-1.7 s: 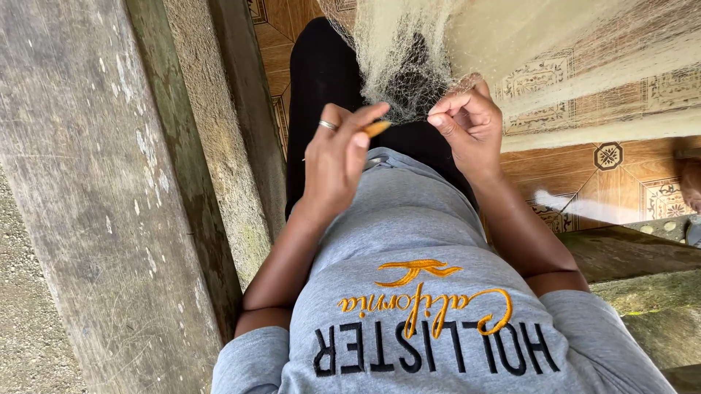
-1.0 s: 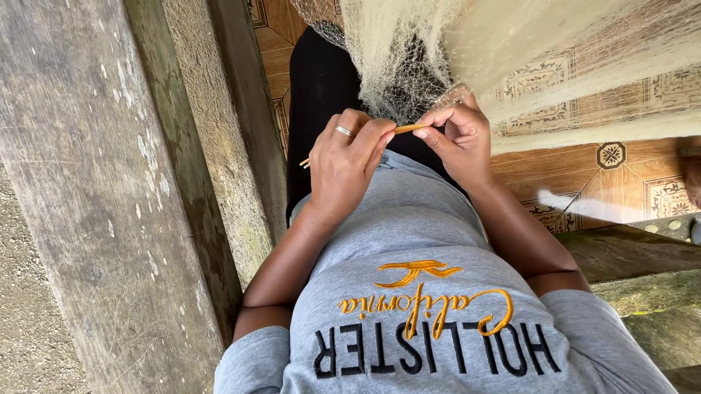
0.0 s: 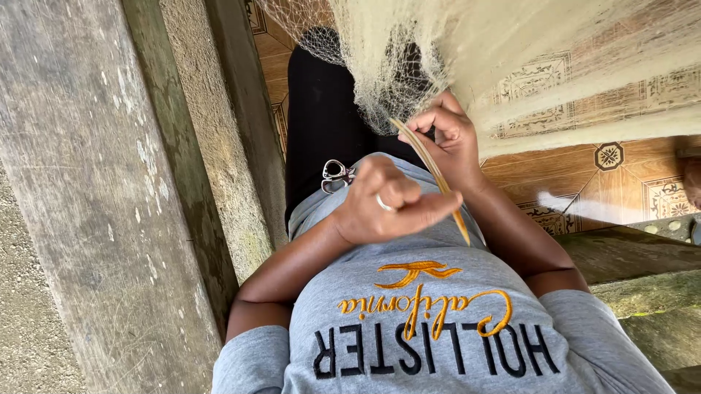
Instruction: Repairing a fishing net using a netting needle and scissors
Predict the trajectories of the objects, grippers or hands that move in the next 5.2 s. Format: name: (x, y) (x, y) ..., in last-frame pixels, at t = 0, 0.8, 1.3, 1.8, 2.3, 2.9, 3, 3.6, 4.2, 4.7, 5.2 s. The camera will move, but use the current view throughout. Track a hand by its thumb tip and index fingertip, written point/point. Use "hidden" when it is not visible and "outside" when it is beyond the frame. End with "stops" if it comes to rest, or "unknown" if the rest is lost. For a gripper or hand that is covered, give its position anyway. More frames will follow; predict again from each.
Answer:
orange netting needle: (436, 175) (401, 178) (385, 179) (411, 186) (382, 141) (393, 155) (394, 161) (372, 167) (278, 165) (360, 178) (355, 147)
left hand: (445, 184)/(451, 200) (409, 176)/(409, 171) (393, 166)/(393, 162) (408, 185)/(417, 175) (376, 148)/(378, 138) (392, 157)/(399, 151) (391, 162)/(398, 154) (365, 171)/(378, 149) (265, 168)/(276, 165) (389, 181)/(395, 181) (379, 145)/(390, 139)
right hand: (399, 137)/(411, 133) (429, 126)/(429, 123) (432, 126)/(433, 125) (440, 120)/(440, 122) (429, 132)/(428, 132) (428, 131)/(427, 130) (425, 131)/(425, 132) (422, 133)/(422, 131) (427, 131)/(426, 128) (428, 132)/(433, 129) (420, 142)/(424, 136)

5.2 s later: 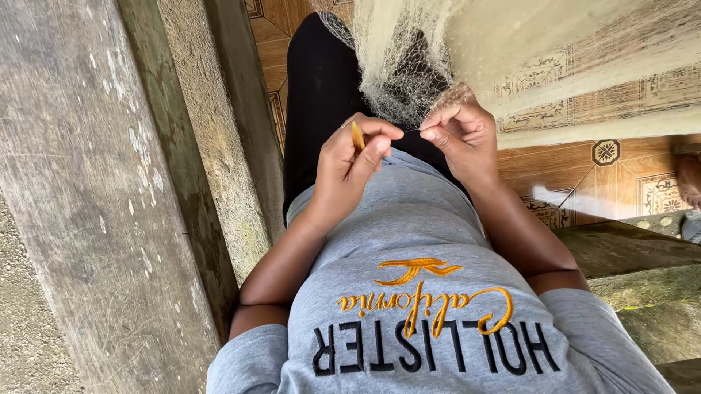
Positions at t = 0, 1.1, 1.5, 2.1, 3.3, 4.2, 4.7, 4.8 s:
orange netting needle: (358, 139) (378, 136) (375, 129) (384, 136) (371, 129) (376, 153) (379, 131) (380, 132)
left hand: (383, 138)/(394, 132) (397, 131)/(399, 126) (384, 127)/(382, 128) (401, 135)/(398, 133) (407, 138)/(400, 103) (413, 162)/(409, 157) (401, 134)/(399, 136) (403, 133)/(401, 135)
right hand: (423, 135)/(427, 129) (405, 129)/(413, 124) (411, 126)/(418, 121) (412, 131)/(418, 116) (429, 141)/(432, 130) (429, 136)/(432, 124) (434, 126)/(437, 120) (433, 124)/(435, 120)

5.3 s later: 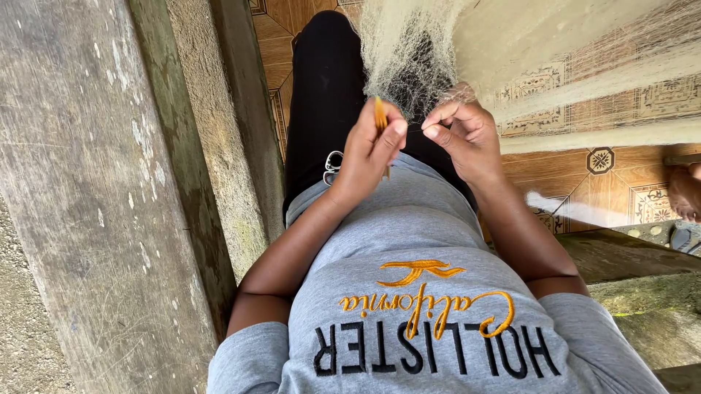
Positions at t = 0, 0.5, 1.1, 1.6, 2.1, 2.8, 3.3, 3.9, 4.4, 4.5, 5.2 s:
orange netting needle: (381, 123) (384, 113) (359, 111) (355, 104) (351, 110) (363, 124) (367, 135) (379, 154) (371, 120) (387, 124) (355, 189)
left hand: (401, 120)/(399, 126) (419, 117)/(416, 101) (381, 113)/(376, 122) (377, 106)/(371, 118) (372, 105)/(368, 113) (390, 137)/(381, 128) (389, 142)/(370, 149) (393, 144)/(372, 159) (370, 123)/(374, 107) (386, 130)/(391, 116) (385, 193)/(386, 191)
right hand: (424, 131)/(428, 125) (422, 138)/(425, 129) (442, 103)/(443, 94) (445, 115)/(439, 107) (440, 117)/(442, 106) (438, 126)/(446, 112) (430, 132)/(440, 119) (437, 111)/(434, 112) (432, 121)/(435, 112) (431, 123)/(434, 116) (428, 124)/(430, 106)

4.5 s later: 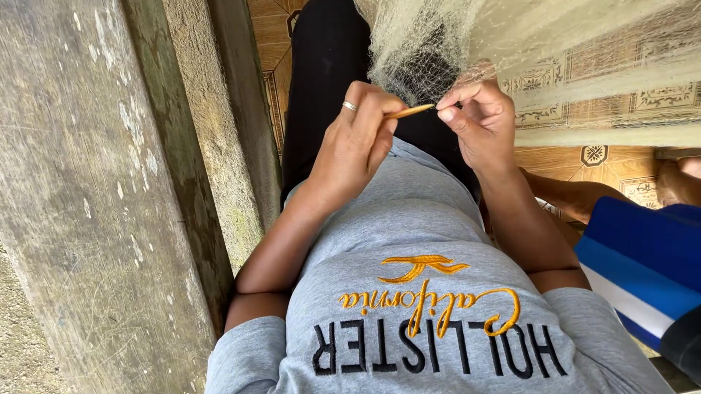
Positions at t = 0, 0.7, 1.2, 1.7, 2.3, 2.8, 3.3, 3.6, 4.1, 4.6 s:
orange netting needle: (399, 114) (363, 183) (377, 140) (376, 153) (379, 148) (345, 157) (347, 128) (345, 130) (340, 108) (323, 146)
left hand: (396, 120)/(403, 105) (395, 188)/(396, 185) (409, 139)/(409, 137) (389, 149)/(396, 151) (396, 144)/(397, 148) (385, 141)/(409, 163) (381, 107)/(385, 133) (378, 108)/(383, 135) (370, 91)/(386, 114) (339, 142)/(344, 139)
right hand: (440, 113)/(443, 106) (439, 114)/(442, 95) (420, 126)/(413, 105) (420, 133)/(419, 117) (421, 140)/(427, 126) (423, 112)/(430, 110) (425, 96)/(421, 97) (425, 99)/(420, 99) (428, 101)/(435, 97) (431, 97)/(436, 93)

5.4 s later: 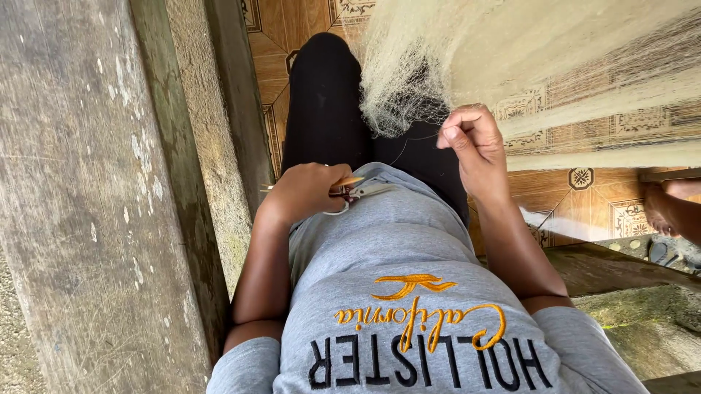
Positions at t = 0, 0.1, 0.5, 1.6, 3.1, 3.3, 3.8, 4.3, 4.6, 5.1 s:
orange netting needle: (337, 183) (339, 187) (341, 196) (380, 197) (392, 186) stops
metal scissors: (353, 194) (358, 201) (369, 218) (419, 186) (445, 180) (443, 181) (441, 182) (439, 183) stops
pale fishing net: (411, 68) (411, 66) (415, 62) (419, 70) (422, 77) stops
left hand: (341, 202)/(349, 179) (342, 209)/(351, 186) (350, 220)/(361, 199) (387, 205)/(399, 182) (399, 197)/(410, 175) (399, 198)/(409, 175) (399, 201)/(409, 178) (400, 199)/(409, 178) (398, 199)/(409, 178) (402, 204)/(410, 178)
right hand: (451, 125)/(450, 127) (453, 129)/(452, 127) (460, 140)/(457, 137) (460, 152)/(458, 149) (449, 165)/(451, 167) stops

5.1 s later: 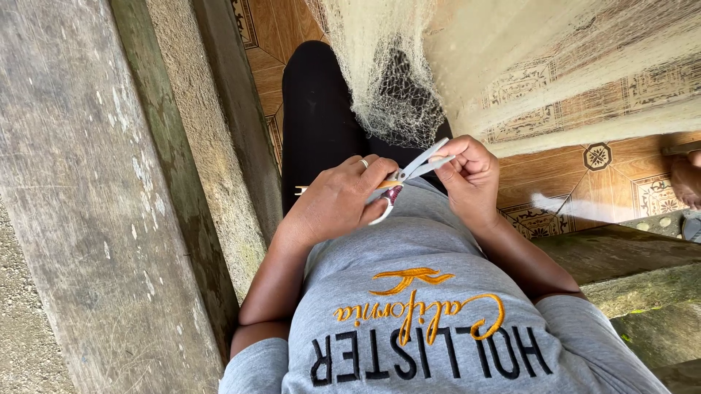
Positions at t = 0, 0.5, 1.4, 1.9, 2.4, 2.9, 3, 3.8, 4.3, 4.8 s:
orange netting needle: (380, 185) (388, 188) (381, 189) (356, 165) (355, 173) (371, 185) (330, 168) (300, 116) (306, 159) (309, 173)
metal scissors: (402, 176) (410, 178) (402, 177) (371, 176) (368, 177) (333, 199) stops
pale fishing net: (394, 72) (395, 73) (366, 64) (366, 64) (366, 64) (366, 64) (366, 64) (374, 69) (372, 87) (351, 85)
left hand: (390, 199)/(395, 172) (394, 200)/(401, 175) (390, 194)/(396, 176) (362, 188)/(358, 171) (367, 180)/(357, 178) (403, 199)/(394, 198) (376, 177)/(362, 163) (339, 113)/(336, 115) (352, 163)/(344, 139) (349, 161)/(346, 154)
right hand: (429, 157)/(437, 155) (432, 164)/(439, 159) (430, 159)/(441, 162) (414, 191)/(415, 186) (393, 168)/(387, 157) (414, 164)/(399, 145) (404, 146)/(406, 117) (415, 92)/(411, 101) (390, 129)/(382, 132) (393, 138)/(408, 113)

